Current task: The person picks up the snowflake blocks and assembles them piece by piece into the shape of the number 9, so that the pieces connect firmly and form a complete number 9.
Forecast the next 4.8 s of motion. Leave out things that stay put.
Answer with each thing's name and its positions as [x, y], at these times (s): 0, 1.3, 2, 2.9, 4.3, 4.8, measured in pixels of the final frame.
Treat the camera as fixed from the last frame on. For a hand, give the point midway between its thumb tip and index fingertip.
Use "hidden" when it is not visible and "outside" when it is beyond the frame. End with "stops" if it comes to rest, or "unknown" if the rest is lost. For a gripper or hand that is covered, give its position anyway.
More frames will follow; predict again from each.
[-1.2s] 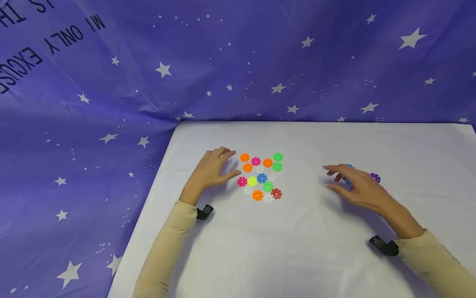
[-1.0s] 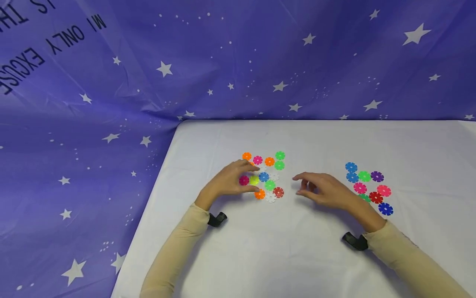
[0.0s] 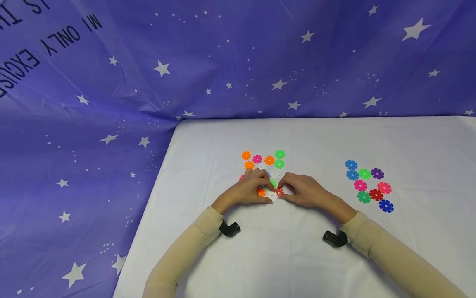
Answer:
white snowflake block: [272, 196] [271, 165] [276, 167] [279, 169] [258, 158] [260, 159]
red snowflake block: [280, 192] [288, 167] [288, 167] [287, 167] [267, 157] [270, 159]
left hand: [272, 199] [271, 168] [276, 170] [278, 171] [264, 160] [266, 162]
right hand: [279, 195] [287, 169] [287, 169] [287, 170] [276, 174] [277, 174]

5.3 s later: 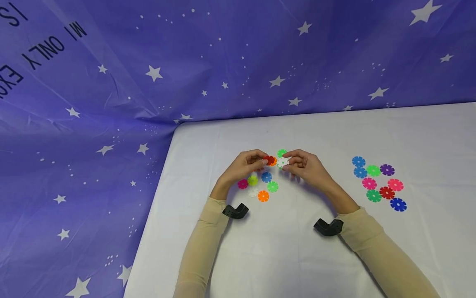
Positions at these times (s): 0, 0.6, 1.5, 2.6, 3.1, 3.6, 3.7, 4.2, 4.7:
red snowflake block: [270, 160] [271, 163] [273, 164] [258, 160] [258, 161] [258, 162] stops
white snowflake block: [283, 162] [283, 162] [281, 166] [266, 160] [266, 159] [266, 161] [267, 161] stops
green snowflake block: [273, 186] [273, 186] [273, 186] [273, 186] [274, 187] [279, 177] [281, 169] [280, 166] [279, 166]
right hand: [282, 163] [282, 162] [280, 166] [271, 189] [272, 191] [278, 179] [281, 173] [280, 168] [279, 168]

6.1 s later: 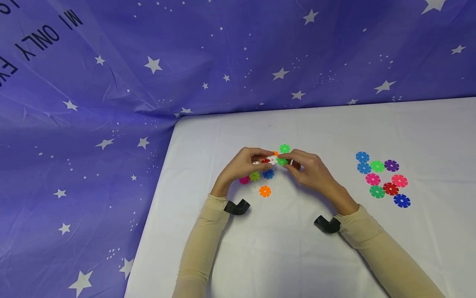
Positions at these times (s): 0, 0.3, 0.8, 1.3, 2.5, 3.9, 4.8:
white snowflake block: [257, 163] [257, 163] [258, 164] hidden hidden hidden [244, 173]
white snowflake block: [273, 160] [274, 161] [273, 160] [264, 159] [264, 158] [269, 156] [250, 156]
green snowflake block: [282, 161] [283, 161] [282, 158] [273, 156] [272, 155] [276, 156] [257, 153]
green snowflake block: [285, 159] [285, 159] [285, 159] [285, 159] [284, 155] [285, 155] [264, 150]
left hand: [271, 161] [274, 163] [275, 163] [270, 161] [268, 160] [275, 159] [261, 151]
right hand: [282, 164] [282, 164] [282, 160] [289, 161] [283, 157] [283, 156] [267, 176]

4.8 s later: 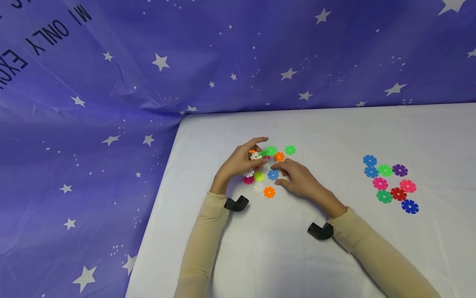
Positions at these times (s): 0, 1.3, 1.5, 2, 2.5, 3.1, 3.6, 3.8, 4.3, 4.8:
white snowflake block: [249, 174] [248, 176] [248, 177] [249, 178] [249, 178] [250, 178] [250, 177] [256, 180] stops
white snowflake block: [256, 156] [257, 158] [257, 159] [258, 160] [259, 159] hidden hidden hidden [260, 167] [259, 168]
blue snowflake block: [273, 175] [284, 158] [283, 158] [283, 159] [283, 156] [283, 158] [275, 153] stops
left hand: [267, 151] [270, 157] [270, 158] [272, 158] [274, 156] [278, 156] [268, 153] [269, 151] [271, 154] [271, 156]
right hand: [273, 177] [283, 159] [283, 160] [282, 159] [283, 159] [284, 160] [292, 153] stops

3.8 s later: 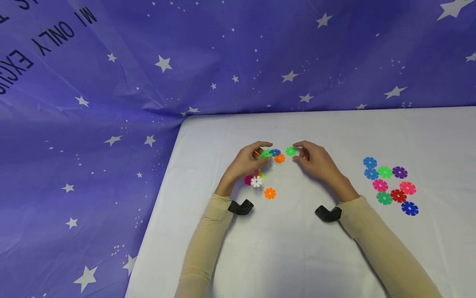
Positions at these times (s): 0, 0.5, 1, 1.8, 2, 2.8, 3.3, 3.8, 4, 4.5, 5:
white snowflake block: [257, 181] [260, 183] [257, 183] [257, 182] [257, 182] [257, 183] [258, 184] [260, 186] [261, 185] [260, 185] [264, 189]

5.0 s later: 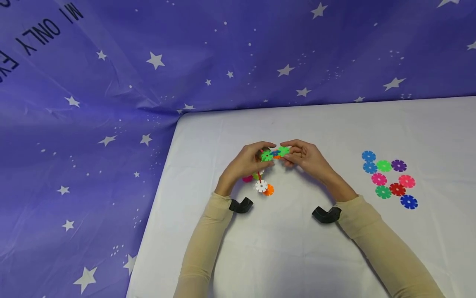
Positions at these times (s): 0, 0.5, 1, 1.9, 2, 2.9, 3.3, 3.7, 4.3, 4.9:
white snowflake block: [261, 186] [255, 184] [260, 186] [262, 188] [262, 188] [260, 190] [266, 189] [265, 193] [268, 195] [262, 189]
red snowflake block: [260, 177] [252, 176] [257, 178] [259, 181] [259, 181] [257, 183] [260, 183] [260, 186] [263, 188] [256, 183]
white snowflake block: [261, 171] hidden hidden hidden hidden [254, 176] [256, 178] [255, 178] [258, 180] [249, 177]
green snowflake block: hidden hidden hidden hidden hidden hidden hidden hidden [259, 171] [249, 167]
green snowflake block: [267, 156] [256, 156] [257, 157] [260, 158] [260, 159] [257, 157] [257, 155] [256, 157] [260, 160] hidden
blue snowflake block: [275, 153] [263, 151] [264, 153] [266, 154] [266, 154] [263, 155] [264, 154] [264, 154] [267, 156] hidden
green snowflake block: [283, 151] [270, 146] [271, 148] [273, 150] [273, 150] [271, 152] [272, 150] [271, 151] [273, 154] [259, 148]
orange snowflake block: [277, 156] [277, 156] [282, 160] [283, 153] [283, 153] [283, 153] [283, 152] [282, 152] [283, 155] [267, 149]
left hand: [273, 155] [265, 151] [267, 152] [269, 154] [269, 154] [270, 156] [272, 153] [272, 155] [275, 156] [263, 149]
right hand: [282, 150] [279, 156] [282, 160] [282, 154] [282, 154] [281, 154] [281, 153] [281, 154] [281, 156] [277, 160]

